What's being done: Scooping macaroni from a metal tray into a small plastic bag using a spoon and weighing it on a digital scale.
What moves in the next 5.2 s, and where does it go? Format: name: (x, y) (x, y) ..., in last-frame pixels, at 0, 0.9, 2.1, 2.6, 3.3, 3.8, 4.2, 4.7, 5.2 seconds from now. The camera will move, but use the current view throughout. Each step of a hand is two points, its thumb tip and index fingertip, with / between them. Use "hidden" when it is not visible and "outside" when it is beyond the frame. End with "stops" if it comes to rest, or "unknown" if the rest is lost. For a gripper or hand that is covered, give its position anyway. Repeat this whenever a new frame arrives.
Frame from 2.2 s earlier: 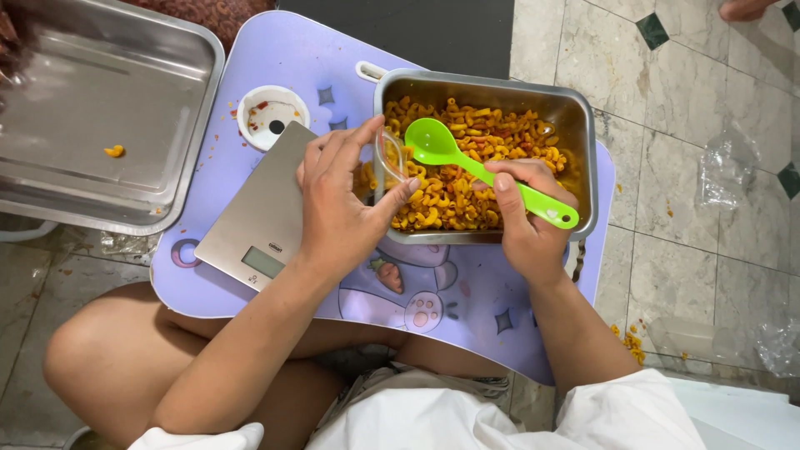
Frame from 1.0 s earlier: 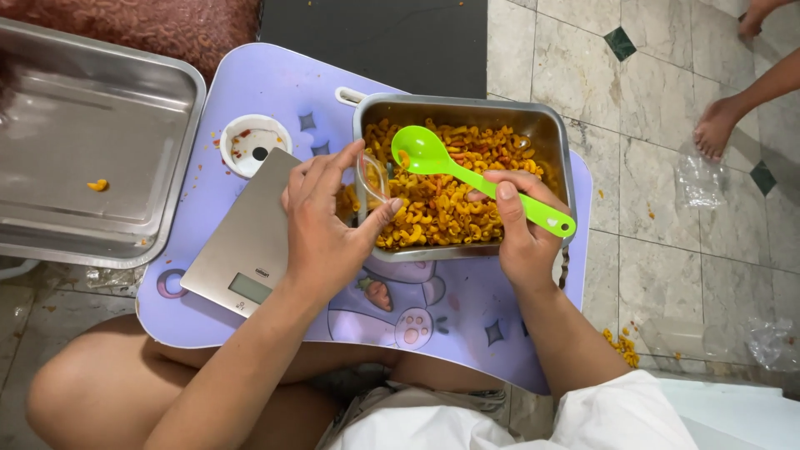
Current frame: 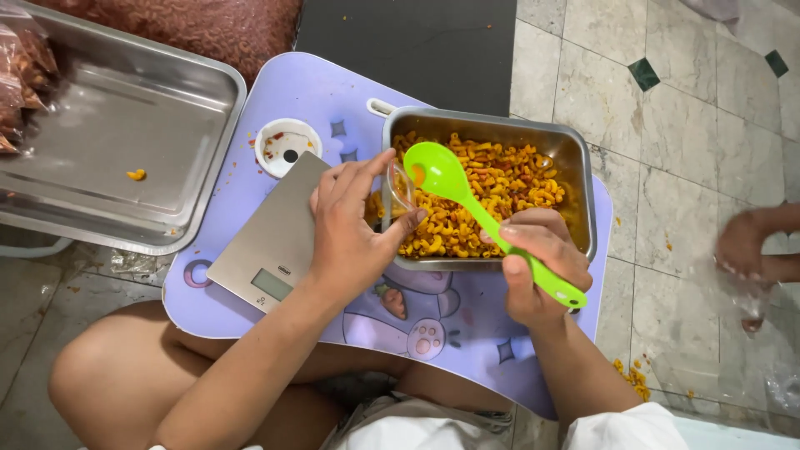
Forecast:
green plastic spoon: (488, 222) (493, 196) (508, 193) (478, 204) (493, 194) (490, 204) (481, 205) (490, 204) (493, 199)
small clear plastic bag: (391, 194) (388, 191) (390, 193) (390, 191) (389, 189) (390, 191) (375, 183) (381, 186) (383, 186)
left hand: (422, 211)/(392, 154) (419, 207)/(389, 153) (422, 210)/(392, 155) (422, 209)/(392, 154) (421, 209)/(392, 153) (420, 210)/(393, 155) (414, 193)/(374, 141) (418, 199)/(381, 146) (419, 202)/(385, 149)
right hand: (513, 254)/(505, 229) (519, 204)/(504, 193) (539, 205)/(523, 193) (484, 215)/(480, 203) (512, 200)/(499, 191) (509, 234)/(502, 208) (489, 212)/(480, 200) (503, 202)/(490, 197) (507, 202)/(494, 197)

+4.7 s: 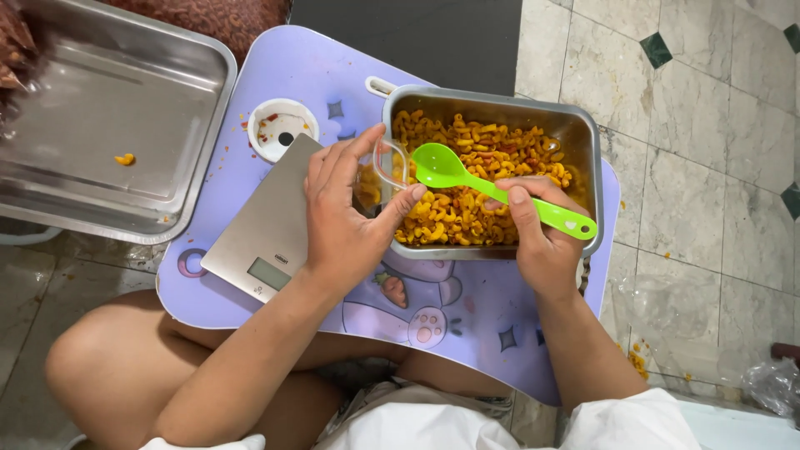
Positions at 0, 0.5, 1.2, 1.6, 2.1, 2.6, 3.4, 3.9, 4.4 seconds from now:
left hand: (421, 186)/(381, 129) (422, 190)/(385, 132) (420, 199)/(392, 141) stops
right hand: (511, 190)/(497, 183) (515, 189)/(501, 183) (530, 229)/(517, 202) (499, 201)/(486, 193) (511, 193)/(500, 186) (518, 192)/(502, 188) (504, 196)/(491, 193) (530, 185)/(510, 186) (506, 216)/(501, 188)

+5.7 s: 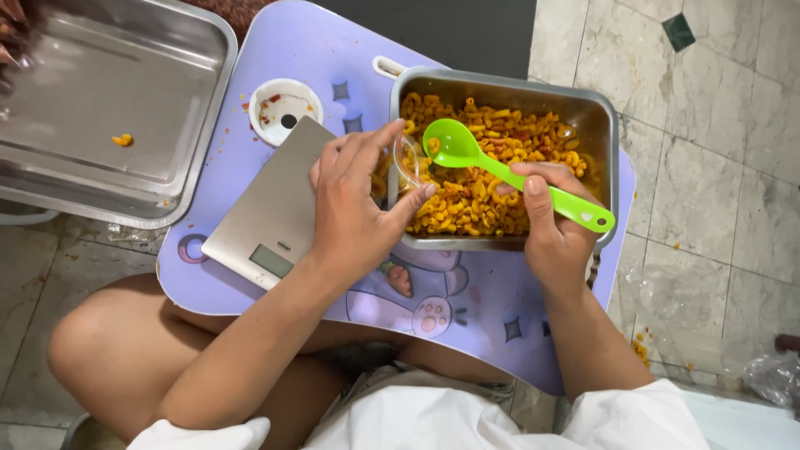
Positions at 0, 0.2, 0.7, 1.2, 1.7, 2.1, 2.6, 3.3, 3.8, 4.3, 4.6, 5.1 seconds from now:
right hand: (531, 180)/(512, 171) (548, 192)/(530, 170) (517, 187)/(508, 175) (538, 176)/(516, 173) (521, 194)/(517, 171) (535, 179)/(517, 168) (517, 196)/(513, 174) (526, 181)/(507, 173) (544, 219)/(528, 186) (502, 190)/(493, 175) (502, 190)/(494, 173) (524, 183)/(508, 170)

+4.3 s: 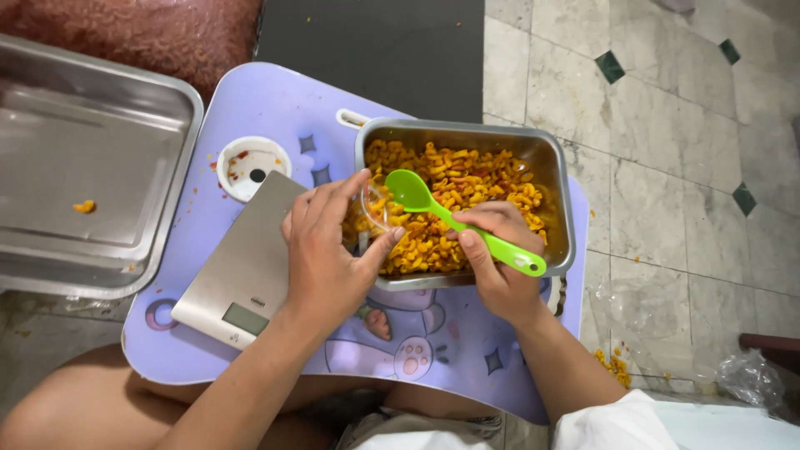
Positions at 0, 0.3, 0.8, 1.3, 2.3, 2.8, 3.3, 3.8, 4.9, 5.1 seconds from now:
green plastic spoon: (459, 224) (459, 223) (469, 218) (475, 211) (470, 220) (477, 209) (476, 211) (469, 211) (460, 218) (458, 220)
small clear plastic bag: (366, 212) (368, 210) (366, 215) (368, 210) (368, 205) (368, 204) (369, 207) (367, 207) (339, 218) (332, 223)
left hand: (399, 230)/(367, 175) (399, 230)/(368, 173) (399, 231)/(367, 176) (399, 231)/(368, 174) (396, 227)/(362, 173) (396, 226)/(365, 173) (396, 227)/(366, 174) (396, 229)/(366, 176) (362, 208)/(344, 169) (344, 200)/(355, 175)
right hand: (464, 232)/(455, 218) (464, 232)/(455, 216) (483, 224)/(468, 212) (500, 217)/(485, 208) (485, 225)/(470, 216) (500, 231)/(488, 213) (497, 228)/(486, 211) (479, 227)/(471, 210) (468, 227)/(459, 214) (464, 231)/(458, 216)

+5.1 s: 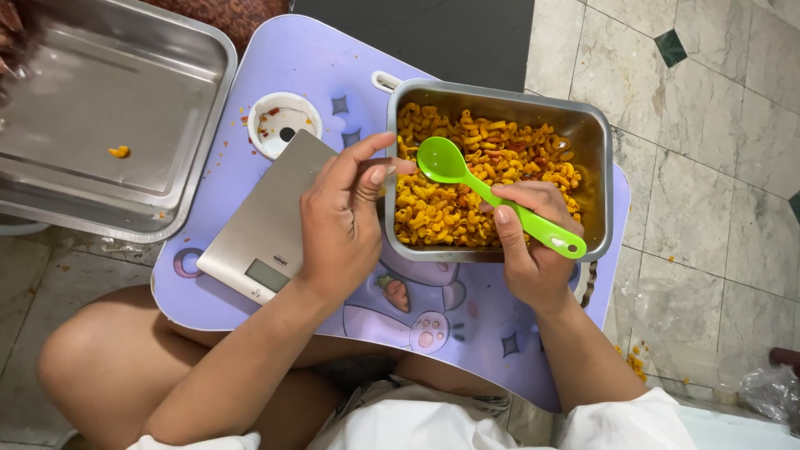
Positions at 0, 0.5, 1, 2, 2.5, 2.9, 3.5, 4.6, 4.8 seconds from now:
green plastic spoon: (494, 196) (491, 204) (495, 202) (499, 192) (477, 207) (490, 200) (501, 186) (493, 200) (483, 204)
small clear plastic bag: (362, 188) (356, 191) (344, 194) (373, 189) (375, 190) (370, 186) (373, 179) stops
left hand: (377, 164)/(390, 138) (392, 191)/(368, 134) (363, 206)/(351, 167) (406, 230)/(391, 155) (409, 219)/(391, 147) (409, 230)/(389, 139) (408, 220)/(386, 145) (415, 212)/(381, 137) (415, 212)/(384, 139)
right hand: (500, 208)/(494, 192) (497, 214)/(493, 197) (498, 212)/(495, 195) (524, 203)/(508, 190) (503, 245)/(500, 210) (498, 211)/(488, 194) (524, 225)/(517, 193) (510, 251)/(509, 214) (498, 245)/(499, 209)

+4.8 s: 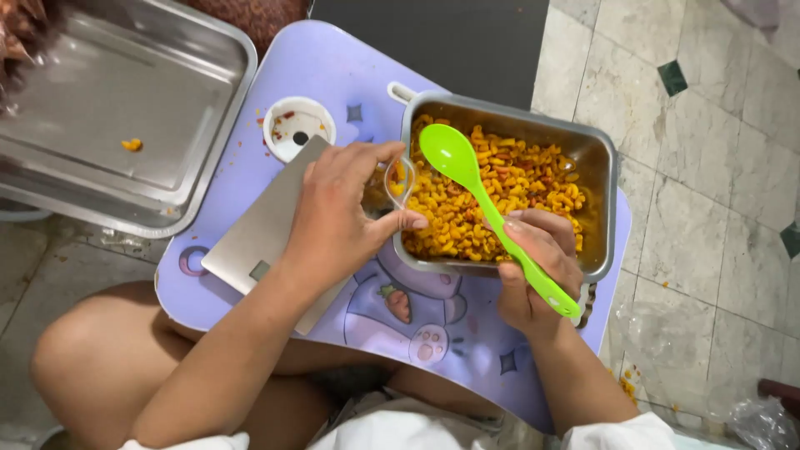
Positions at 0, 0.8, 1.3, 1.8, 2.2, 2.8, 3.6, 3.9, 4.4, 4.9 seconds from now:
green plastic spoon: (495, 220) (518, 202) (493, 228) (510, 214) (520, 203) (512, 204) (530, 196) (505, 214) (499, 215) (514, 208)
left hand: (425, 224)/(400, 150) (424, 223)/(399, 148) (426, 225)/(398, 153) (429, 213)/(396, 146) (431, 218)/(398, 147) (430, 220)/(399, 149) (428, 213)/(396, 146) (431, 217)/(398, 150) (428, 207)/(392, 143) (428, 207)/(393, 143)
right hand: (509, 261)/(510, 226) (546, 217)/(530, 198) (516, 265)/(509, 233) (529, 228)/(515, 208) (552, 221)/(537, 203) (524, 238)/(515, 210) (560, 232)/(552, 204) (527, 249)/(520, 219) (518, 226)/(504, 211) (542, 211)/(526, 203)

